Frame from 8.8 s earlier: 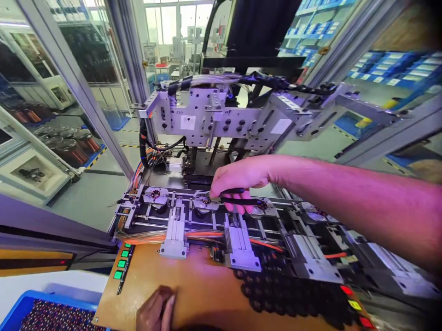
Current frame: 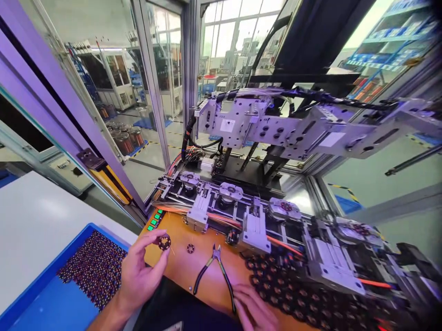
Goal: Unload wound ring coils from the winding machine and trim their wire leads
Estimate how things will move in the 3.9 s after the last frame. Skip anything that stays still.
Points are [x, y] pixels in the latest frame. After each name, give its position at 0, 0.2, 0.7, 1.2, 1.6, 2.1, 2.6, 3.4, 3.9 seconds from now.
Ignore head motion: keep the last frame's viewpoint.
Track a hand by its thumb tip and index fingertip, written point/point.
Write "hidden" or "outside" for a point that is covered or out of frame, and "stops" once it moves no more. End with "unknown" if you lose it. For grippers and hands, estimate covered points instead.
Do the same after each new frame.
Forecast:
copper-wound ring coil: [164, 242] [163, 255] [157, 270] [164, 273] [173, 250] hidden hidden [180, 240] [180, 240]
copper-wound ring coil: [285, 207] [285, 207] [285, 207] [285, 207] [285, 207] [285, 207] [283, 197] [214, 233] [173, 255]
copper-wound ring coil: [360, 230] [360, 230] [360, 230] [360, 230] [360, 230] [360, 230] [359, 222] [372, 219] [191, 266]
left hand: [163, 251]/[156, 238] [162, 263]/[151, 246] [156, 278]/[142, 264] [166, 283]/[144, 259] [176, 249]/[171, 235] [203, 231]/[205, 214] [282, 206]/[287, 201] [288, 212]/[282, 210] [173, 260]/[175, 259]
right hand: [239, 301]/[233, 294] [232, 290]/[226, 280] [227, 287]/[222, 281] [227, 287]/[221, 281] [229, 286]/[222, 280] [247, 291]/[236, 278] [374, 228]/[379, 221] [371, 221]/[376, 223] [194, 270]/[191, 271]

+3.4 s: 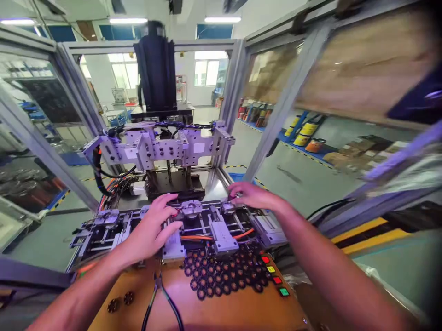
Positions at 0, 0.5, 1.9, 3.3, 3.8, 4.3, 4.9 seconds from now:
copper-wound ring coil: [147, 270] outside [108, 316] stops
copper-wound ring coil: [233, 198] [133, 327] [118, 316] stops
black unwound ring core: hidden hidden outside [115, 216] [112, 219] stops
left hand: [176, 224]/[175, 222] outside outside/[144, 324] [115, 314]/[107, 298] unknown
right hand: [229, 200]/[232, 200] outside outside [112, 219]/[116, 219] unknown

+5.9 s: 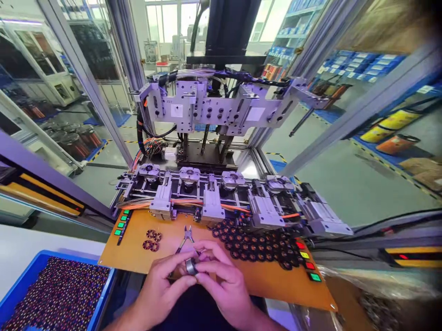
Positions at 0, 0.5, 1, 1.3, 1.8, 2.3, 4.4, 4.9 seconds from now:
black unwound ring core: [190, 267] [174, 253] [189, 168] [189, 169] [189, 170] hidden [191, 168] [191, 168]
left hand: [195, 276]/[196, 253] [177, 261]/[178, 246] [139, 239]/[132, 228] [140, 238]/[134, 228] [126, 233]/[115, 219] [193, 183]/[195, 172] unknown
right hand: [197, 273]/[192, 274] [181, 254]/[176, 257] [190, 171]/[189, 173] [190, 173]/[191, 174] [202, 178]/[190, 177] [261, 228]/[253, 210] [235, 174]/[234, 176] [249, 184]/[232, 179]

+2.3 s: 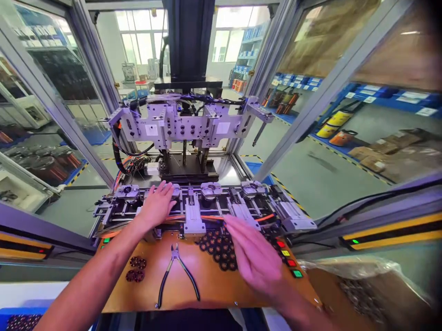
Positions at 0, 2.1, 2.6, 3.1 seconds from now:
right hand: [236, 240]/[223, 225] [212, 186]/[212, 187] [225, 194]/[210, 190] [233, 213]/[220, 203]

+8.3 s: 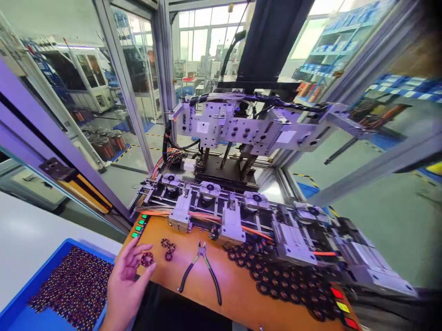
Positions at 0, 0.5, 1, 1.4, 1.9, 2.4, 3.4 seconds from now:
copper-wound ring coil: [147, 259] [153, 258] outside outside outside outside hidden
left hand: [152, 262]/[137, 239] [153, 262]/[140, 248] outside outside outside outside unknown

